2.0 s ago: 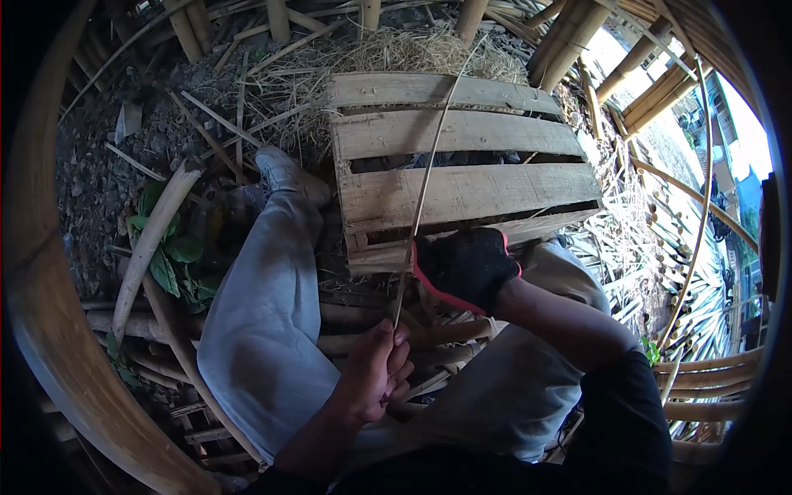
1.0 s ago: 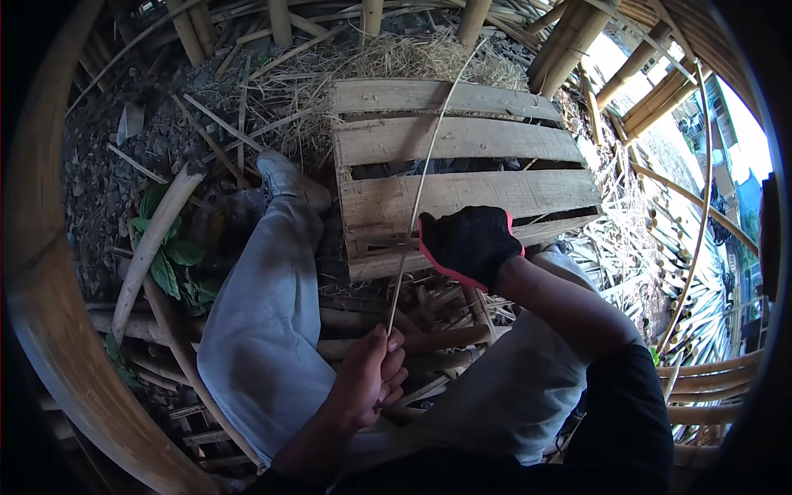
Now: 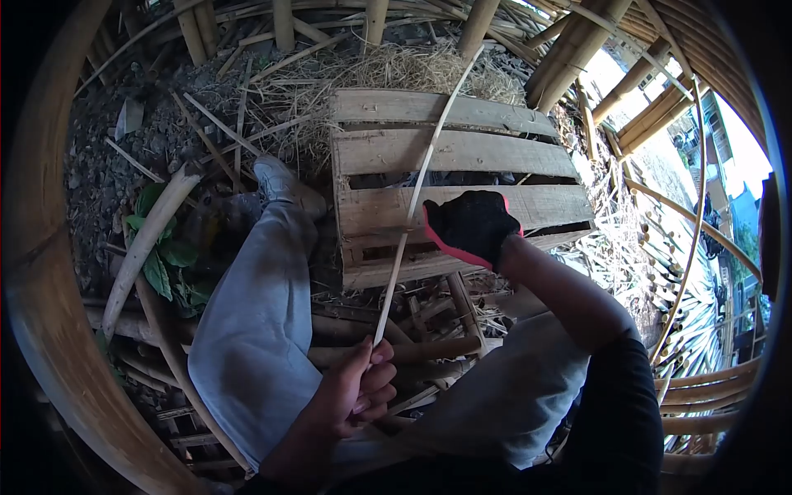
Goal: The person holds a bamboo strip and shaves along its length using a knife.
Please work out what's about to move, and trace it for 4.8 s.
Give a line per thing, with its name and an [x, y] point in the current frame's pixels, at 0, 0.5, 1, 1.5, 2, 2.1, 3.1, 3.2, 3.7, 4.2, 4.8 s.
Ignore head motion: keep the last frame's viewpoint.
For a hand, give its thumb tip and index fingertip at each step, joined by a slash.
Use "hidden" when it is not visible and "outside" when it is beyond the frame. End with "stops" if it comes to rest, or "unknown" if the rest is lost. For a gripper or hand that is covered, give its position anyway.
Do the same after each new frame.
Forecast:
knife with pink handle: [418, 229] [407, 259] [432, 204] [433, 207] [438, 198] [471, 154] [396, 286] [398, 301] [394, 296] [409, 263] [389, 305]
right hand: [425, 221]/[445, 237] [418, 235]/[443, 249] [436, 197]/[458, 214] [445, 188]/[461, 201] [452, 179]/[473, 193] [477, 148]/[491, 172] [409, 282]/[425, 274] [413, 286]/[429, 280] [406, 286]/[420, 277] [414, 257]/[428, 258] [409, 269]/[423, 272]

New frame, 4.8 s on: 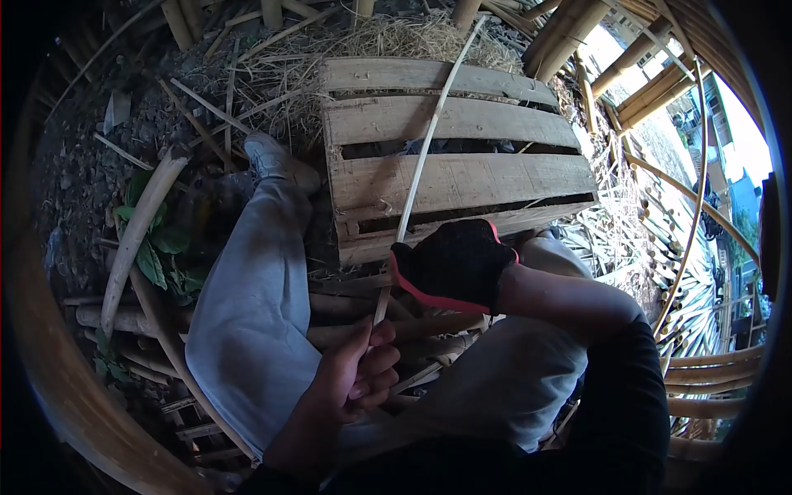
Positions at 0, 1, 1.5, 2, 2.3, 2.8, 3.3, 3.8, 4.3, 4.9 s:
long thin bamboo strip: [417, 176] [421, 171] [413, 167] [307, 142] [326, 136] [336, 135] [379, 139] [373, 129] [394, 123] [382, 124]
knife with pink handle: [389, 281] [392, 296] [447, 161] [429, 163] [394, 203] [425, 140] [440, 133] [554, 123] [511, 96] [443, 113]
left hand: [368, 317]/[374, 344] [375, 318]/[386, 348] [365, 315]/[377, 348] [290, 296]/[315, 328] [301, 294]/[323, 326] [311, 294]/[327, 324] [341, 299]/[354, 328] [333, 298]/[347, 328] [342, 295]/[355, 323] [335, 294]/[347, 321]
right hand: [408, 241]/[423, 244] [409, 247]/[429, 248] [456, 152]/[473, 182] [437, 167]/[465, 173] [405, 185]/[440, 188] [439, 137]/[466, 151] [449, 148]/[456, 140] [549, 130]/[548, 127] [538, 113]/[529, 99] [483, 136]/[462, 110]

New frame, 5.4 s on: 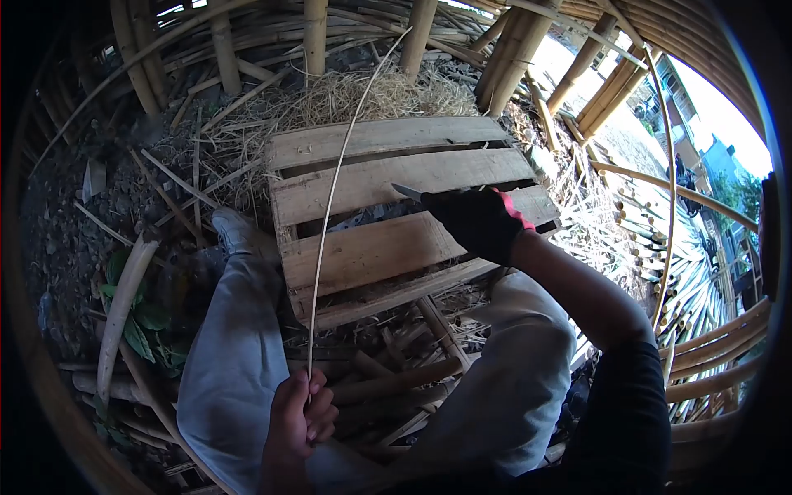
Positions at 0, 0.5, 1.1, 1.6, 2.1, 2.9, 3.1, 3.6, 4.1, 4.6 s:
long thin bamboo strip: [328, 208] [296, 198] [243, 201] [218, 221] [195, 216] [167, 226] [198, 223] [191, 235] [287, 216] [286, 208]
knife with pink handle: [420, 197] [422, 172] [338, 175] [292, 282] [274, 321] [248, 324] [264, 322] [260, 325] [327, 337] [346, 332]
left hand: [299, 368]/[314, 393] [282, 368]/[301, 392] [256, 367]/[278, 386] [317, 367]/[303, 360] [307, 363]/[283, 362] [279, 357]/[254, 360] [293, 358]/[270, 358] [289, 359]/[263, 362] [362, 383]/[341, 366] [361, 385]/[344, 368]
right hand: [459, 212]/[438, 190] [451, 202]/[436, 172] [364, 216]/[356, 176] [300, 332]/[299, 287] [358, 231]/[376, 193] [291, 166]/[296, 138] [327, 150]/[344, 127] [349, 363]/[324, 315] [336, 355]/[317, 322] [348, 381]/[331, 352]

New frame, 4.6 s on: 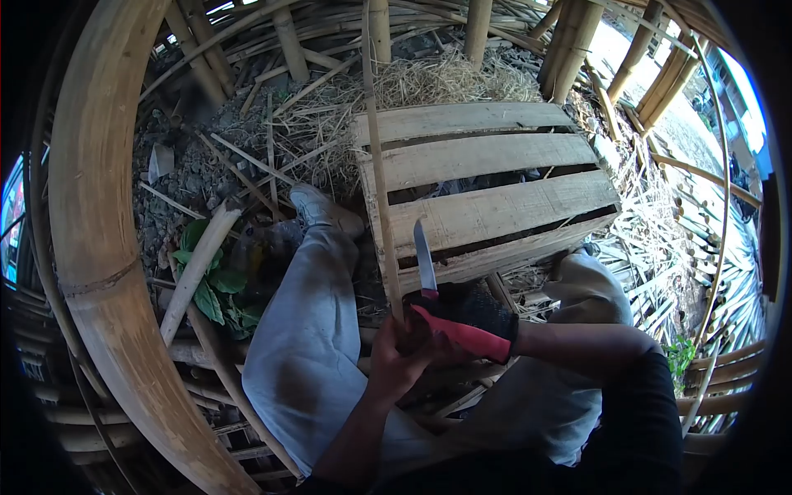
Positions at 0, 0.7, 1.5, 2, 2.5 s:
long thin bamboo strip: [379, 176] [408, 203] [433, 214] [435, 210] [435, 207]
knife with pink handle: [429, 288] [436, 252] [445, 256] stops
dark plastic bottle: [271, 245] [271, 245] [271, 245] [275, 240] [272, 224]
left hand: [437, 341]/[422, 324] [411, 310]/[426, 306] [270, 248]/[264, 252] [270, 264]/[259, 269] [249, 233]/[241, 237]
right hand: [427, 333]/[414, 307] [443, 264]/[444, 286] [441, 271]/[449, 292] [439, 276]/[445, 289] [442, 272]/[445, 285]

